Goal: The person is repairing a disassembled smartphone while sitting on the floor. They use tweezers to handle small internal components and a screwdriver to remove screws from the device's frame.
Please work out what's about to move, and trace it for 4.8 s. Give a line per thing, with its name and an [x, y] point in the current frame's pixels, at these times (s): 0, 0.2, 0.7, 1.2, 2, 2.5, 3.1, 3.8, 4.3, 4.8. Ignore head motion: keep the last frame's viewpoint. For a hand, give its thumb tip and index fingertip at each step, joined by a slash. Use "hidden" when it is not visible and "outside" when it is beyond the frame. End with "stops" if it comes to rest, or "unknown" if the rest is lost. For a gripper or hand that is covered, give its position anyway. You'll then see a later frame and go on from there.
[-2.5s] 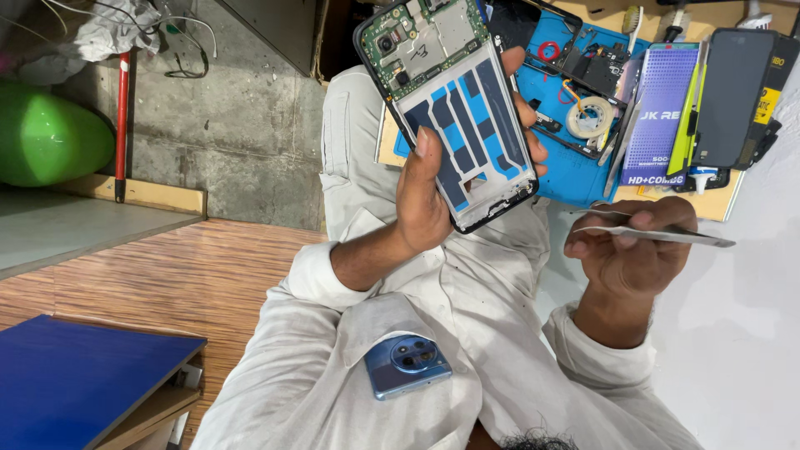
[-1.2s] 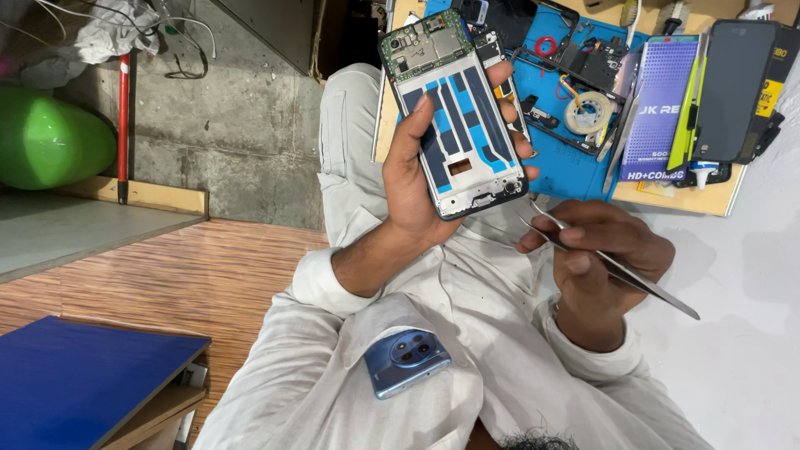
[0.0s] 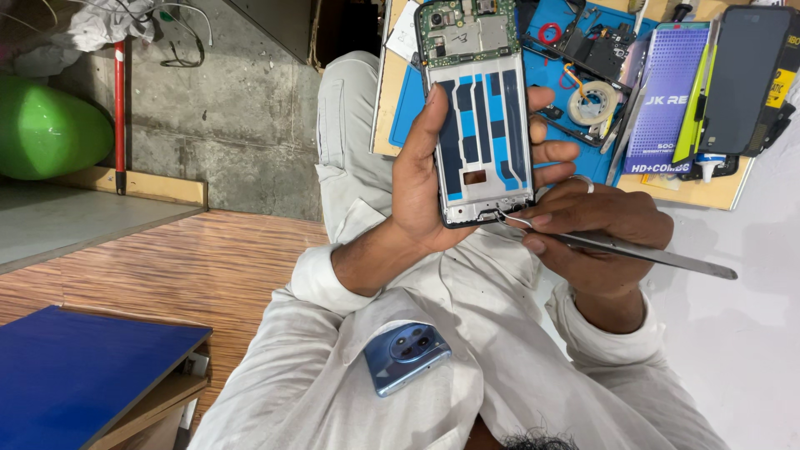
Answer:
opened smartphone frame with green circuit board: [474, 110] [476, 111] [480, 122] [481, 120] [416, 88] [427, 83] [391, 81] [342, 93] [282, 118] [220, 100]
curved metal tweezers: [619, 247] [605, 266] [606, 263] [614, 258] [763, 175] [754, 132] [752, 141] [700, 89] hidden hidden
left hand: [428, 85]/[543, 97] [439, 88]/[545, 107] [447, 98]/[539, 116] [452, 102]/[544, 115] [380, 87]/[473, 70] [384, 87]/[478, 70] [356, 91]/[442, 65] [322, 109]/[388, 73] [281, 126]/[313, 76] [245, 107]/[245, 45]
right hand: [524, 231]/[542, 215] [504, 245]/[526, 235] [512, 244]/[532, 233] [516, 238]/[537, 230] [719, 138]/[669, 175] [778, 110]/[707, 152] [732, 103]/[720, 139] [715, 122]/[713, 132] [615, 74]/[618, 77] outside

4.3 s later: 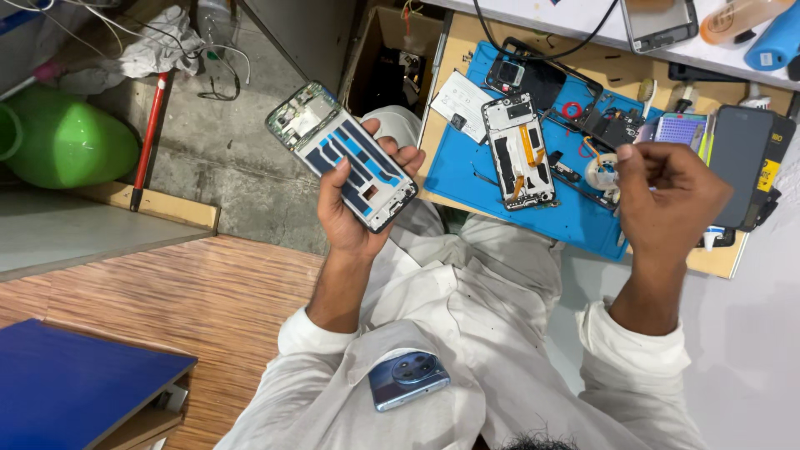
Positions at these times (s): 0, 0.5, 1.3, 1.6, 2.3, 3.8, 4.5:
opened smartphone frame with green circuit board: [341, 156] [292, 136] [339, 131] [366, 135] [364, 144] [354, 163] [360, 159]
black corded soldering iron: hidden hidden [671, 79] [587, 235] [552, 274] stops
left hand: [341, 164]/[373, 125] [314, 144]/[320, 94] [359, 141]/[376, 80] [389, 150]/[408, 84] [399, 173]/[417, 100] [403, 188]/[395, 113] [404, 187]/[404, 115]
right hand: [627, 154]/[628, 156] outside [710, 97]/[691, 72] [630, 244]/[607, 208] [516, 263]/[526, 238] [498, 257]/[513, 237] [501, 255]/[512, 241]

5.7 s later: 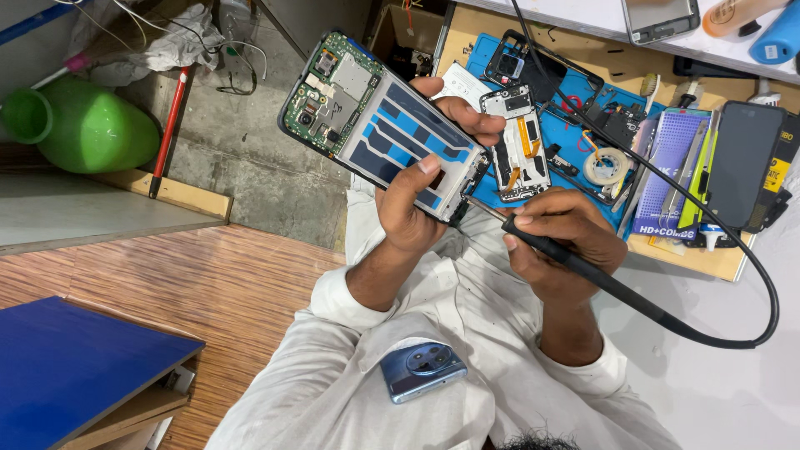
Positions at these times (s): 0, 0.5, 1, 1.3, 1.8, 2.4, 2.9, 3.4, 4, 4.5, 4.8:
opened smartphone frame with green circuit board: [384, 129] [382, 129] [373, 132] [369, 135] [367, 139] [365, 141] [365, 144] stops
black corded soldering iron: [565, 257] [556, 260] [549, 261] [546, 262] [544, 262] [544, 262] [544, 261] [543, 261] [550, 257] stops
left hand: [431, 160]/[436, 86] [419, 156]/[433, 92] [411, 157]/[423, 95] [412, 162]/[418, 98] [412, 167]/[417, 103] [412, 169]/[417, 105] [412, 170]/[417, 107] [413, 172]/[413, 108] [417, 173]/[417, 111] [416, 174]/[419, 114] unknown
right hand: [505, 234]/[524, 221] [498, 229]/[514, 221] [492, 225]/[508, 221] [489, 225]/[505, 220] [487, 226]/[504, 222] [488, 223]/[504, 221] [488, 222]/[505, 220] [489, 219]/[502, 217] [493, 218]/[509, 216] stops

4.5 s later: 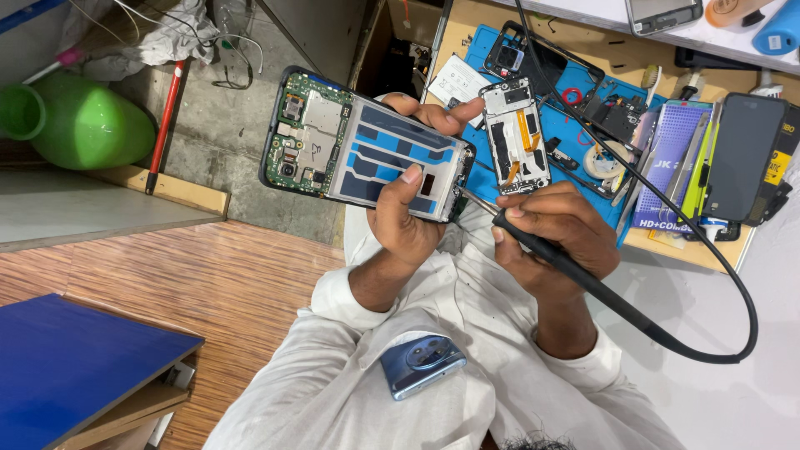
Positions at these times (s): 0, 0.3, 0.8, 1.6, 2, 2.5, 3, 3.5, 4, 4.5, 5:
opened smartphone frame with green circuit board: [366, 145] [366, 145] [366, 146] [366, 147] [366, 149] [374, 143] [371, 152] [367, 158] [372, 155] [366, 173] [365, 192]
black corded soldering iron: [552, 257] [553, 258] [553, 258] [554, 256] [553, 256] [586, 252] [613, 255] [616, 256] [592, 247] [584, 249] [579, 248]
right hand: [495, 219]/[513, 215] [497, 218]/[514, 216] [498, 218]/[516, 215] [499, 217]/[517, 215] [498, 217]/[517, 213] [528, 231]/[545, 214] [571, 230]/[584, 215] [618, 249]/[586, 222] [566, 234]/[554, 224] [552, 227]/[548, 218] [546, 225]/[541, 218]

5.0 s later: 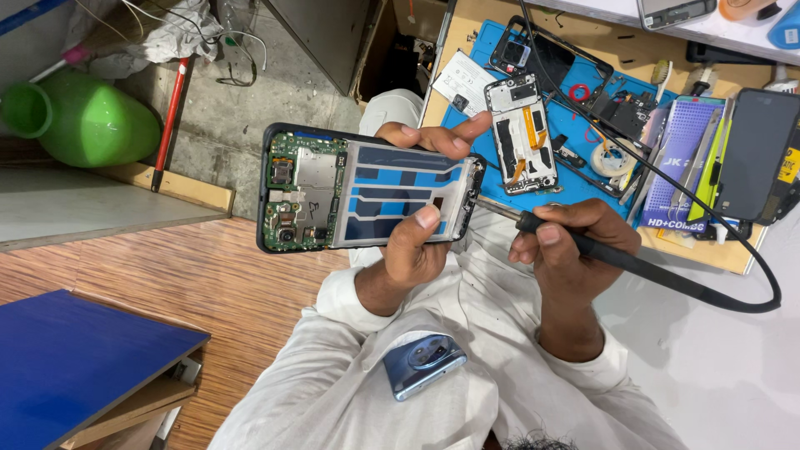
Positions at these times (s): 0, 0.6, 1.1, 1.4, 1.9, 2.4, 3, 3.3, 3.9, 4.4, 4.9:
opened smartphone frame with green circuit board: [369, 190] [367, 194] [358, 205] [357, 221] [359, 220] [359, 208] [359, 213] [358, 213] [358, 223] stops
black corded soldering iron: [585, 246] [579, 245] [566, 244] [558, 247] [564, 245] [563, 267] [552, 268] [537, 274] [527, 275] [527, 276] [587, 255]
left hand: [434, 209]/[418, 140] [427, 209]/[410, 144] [421, 209]/[392, 146] [423, 211]/[376, 157] [421, 210]/[370, 157] [418, 209]/[374, 145] [420, 211]/[372, 151] [420, 208]/[369, 151] [423, 209]/[372, 159] stops
right hand: [552, 223]/[547, 216] [546, 219]/[540, 217] [541, 216]/[526, 223] [537, 220]/[523, 231] [544, 226]/[529, 221] [516, 241]/[530, 226] [506, 232]/[524, 221] [494, 234]/[512, 226] [487, 236]/[507, 226] [489, 238]/[510, 227] [557, 228]/[553, 217]

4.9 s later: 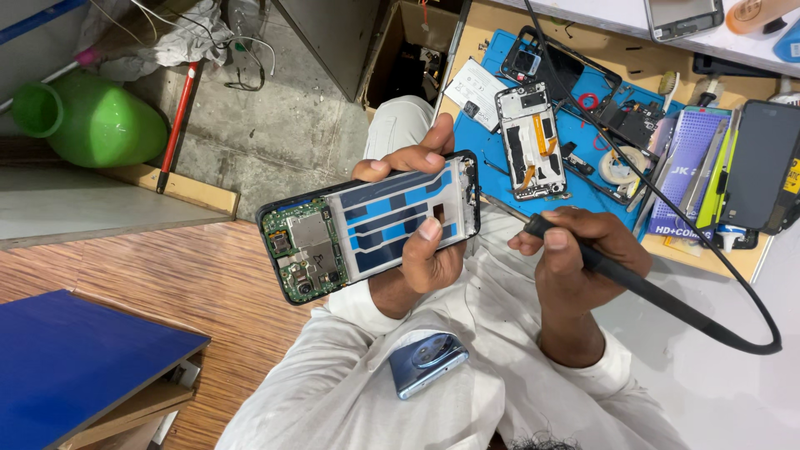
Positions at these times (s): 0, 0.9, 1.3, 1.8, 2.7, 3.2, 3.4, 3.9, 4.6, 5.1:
opened smartphone frame with green circuit board: [369, 225] [372, 220] [338, 187] [314, 186] [347, 160] [347, 165] [352, 157] [353, 161] [352, 168] [349, 186]
black corded soldering iron: [590, 257] [597, 257] [591, 205] [560, 186] [569, 214] [567, 230] [561, 223] [561, 224] [558, 220] [552, 254]
left hand: [431, 216]/[383, 162] [431, 219]/[387, 156] [391, 189]/[353, 130] [359, 184]/[325, 127] [383, 176]/[373, 112] [392, 183]/[381, 119] [395, 183]/[393, 115] [403, 189]/[397, 123] [402, 189]/[394, 127] [400, 197]/[376, 136]
right hand: [562, 231]/[557, 221] [577, 236]/[565, 224] [549, 184]/[557, 175] [526, 170]/[524, 166] [532, 197]/[532, 186] [519, 212]/[530, 197] [512, 208]/[525, 193] [509, 207]/[526, 196] [508, 202]/[518, 196] [514, 239]/[528, 211]

